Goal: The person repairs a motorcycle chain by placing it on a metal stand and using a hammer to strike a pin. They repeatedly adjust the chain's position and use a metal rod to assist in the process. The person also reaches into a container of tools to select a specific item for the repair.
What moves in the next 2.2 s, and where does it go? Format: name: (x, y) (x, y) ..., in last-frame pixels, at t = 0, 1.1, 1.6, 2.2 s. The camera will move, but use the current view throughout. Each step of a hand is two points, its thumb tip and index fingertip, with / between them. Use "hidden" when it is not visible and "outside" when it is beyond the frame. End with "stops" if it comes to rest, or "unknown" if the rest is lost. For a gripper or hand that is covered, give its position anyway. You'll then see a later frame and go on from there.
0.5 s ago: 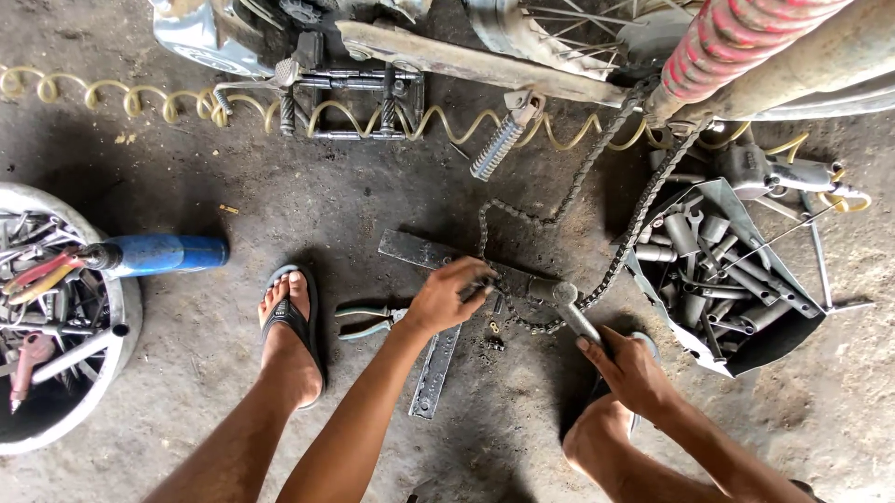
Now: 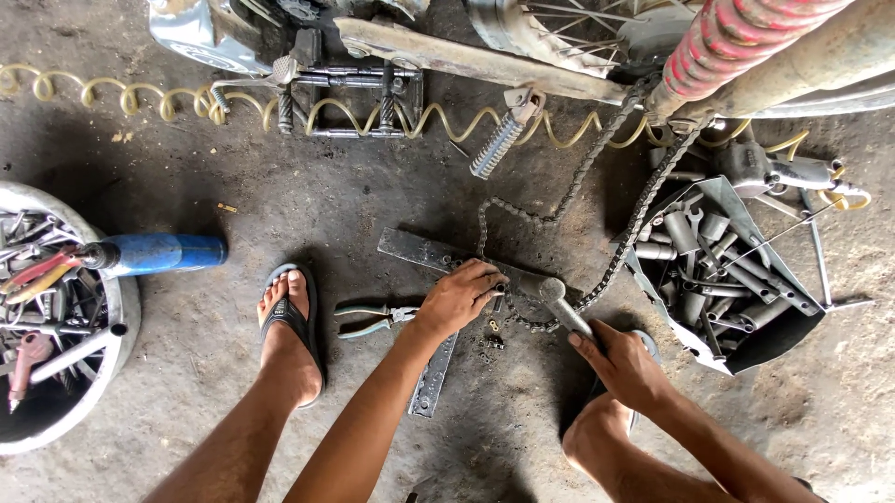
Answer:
metal hammer: (568, 314) (559, 299) (533, 318) (593, 351)
short metal punch rod: (495, 286) (499, 287) (495, 287) (481, 350)
left hand: (495, 291)/(505, 275) (501, 291)/(505, 281) (501, 291)/(504, 282) (488, 269)/(478, 255)
right hand: (578, 345)/(585, 354) (568, 330)/(582, 346) (558, 347)/(572, 345) (602, 370)/(604, 385)

